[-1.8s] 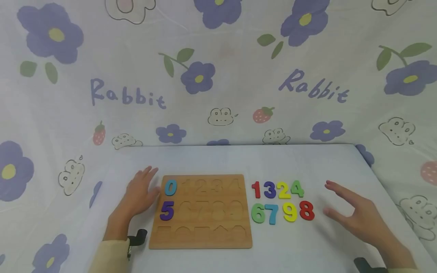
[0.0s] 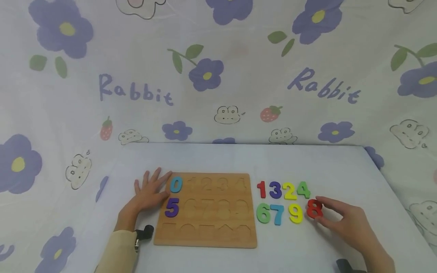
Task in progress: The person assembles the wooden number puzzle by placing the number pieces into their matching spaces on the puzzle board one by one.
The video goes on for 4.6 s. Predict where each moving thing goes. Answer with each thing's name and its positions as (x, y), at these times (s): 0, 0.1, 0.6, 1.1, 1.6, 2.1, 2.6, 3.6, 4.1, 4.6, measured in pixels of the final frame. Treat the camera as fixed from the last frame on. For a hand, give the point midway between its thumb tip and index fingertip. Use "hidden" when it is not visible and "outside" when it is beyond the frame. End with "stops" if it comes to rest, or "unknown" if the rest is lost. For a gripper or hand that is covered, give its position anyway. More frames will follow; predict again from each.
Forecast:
red number 8 piece: (315, 209) (314, 208) (292, 198) (260, 193) (235, 198) (224, 206) stops
right hand: (310, 202) (310, 200) (290, 191) (261, 186) (238, 190) (226, 198) (224, 202) (243, 195) (273, 203) (296, 205)

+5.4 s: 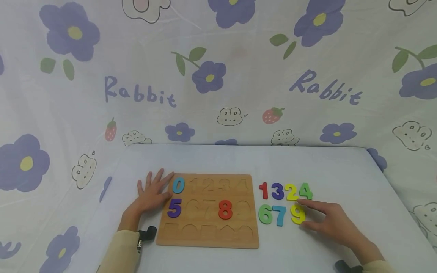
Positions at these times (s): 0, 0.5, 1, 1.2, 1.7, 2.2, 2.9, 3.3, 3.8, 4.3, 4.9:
yellow number 9 piece: (298, 215) (297, 213) (302, 210) (303, 207) (286, 202) (266, 201) (247, 206) (244, 209) stops
right hand: (294, 206) (293, 205) (297, 203) (298, 200) (284, 196) (264, 194) (248, 199) (244, 203) (243, 203) (245, 202) (270, 205)

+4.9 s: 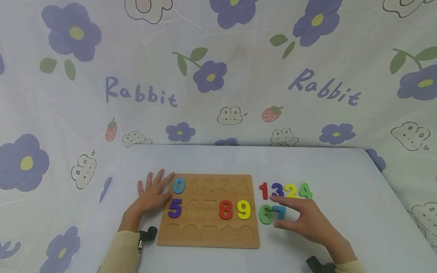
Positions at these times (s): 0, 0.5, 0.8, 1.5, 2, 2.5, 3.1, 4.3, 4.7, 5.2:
light blue number 7 piece: (280, 214) (280, 214) (280, 214) (280, 214) (279, 216) (282, 214) (266, 203) (219, 200) (212, 205) (210, 207)
right hand: (270, 204) (287, 209) (288, 209) (280, 208) (276, 208) (279, 206) (264, 197) (221, 194) (213, 199) (211, 200)

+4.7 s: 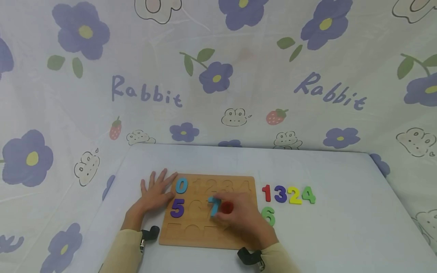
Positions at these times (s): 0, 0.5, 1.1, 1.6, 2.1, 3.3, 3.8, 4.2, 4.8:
green number 6 piece: (268, 215) (268, 215) (268, 215) (268, 215) (268, 215) (268, 215) (268, 215) (267, 216) (253, 203)
right hand: (216, 200) (213, 201) (213, 201) (225, 197) (248, 201) (270, 209) (266, 209) (266, 209) (253, 196)

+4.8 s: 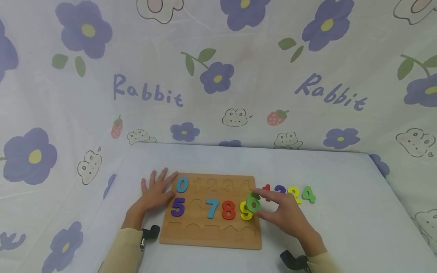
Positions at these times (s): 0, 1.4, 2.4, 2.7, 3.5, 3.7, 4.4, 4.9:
green number 6 piece: (254, 202) (196, 206) stops
right hand: (254, 196) (200, 198) (205, 198) (230, 193) (297, 189) (303, 190) stops

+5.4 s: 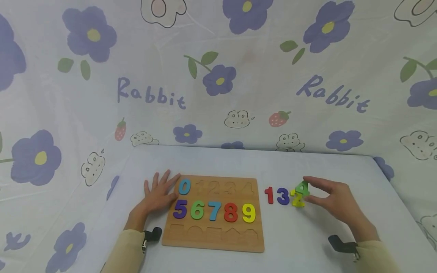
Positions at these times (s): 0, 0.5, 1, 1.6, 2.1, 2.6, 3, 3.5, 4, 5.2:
green number 4 piece: (302, 189) (279, 186) (259, 185) (250, 189) stops
right hand: (300, 184) (278, 182) (259, 180) (249, 184) (247, 185) (255, 184) (275, 187) (296, 191) (295, 191) (291, 187)

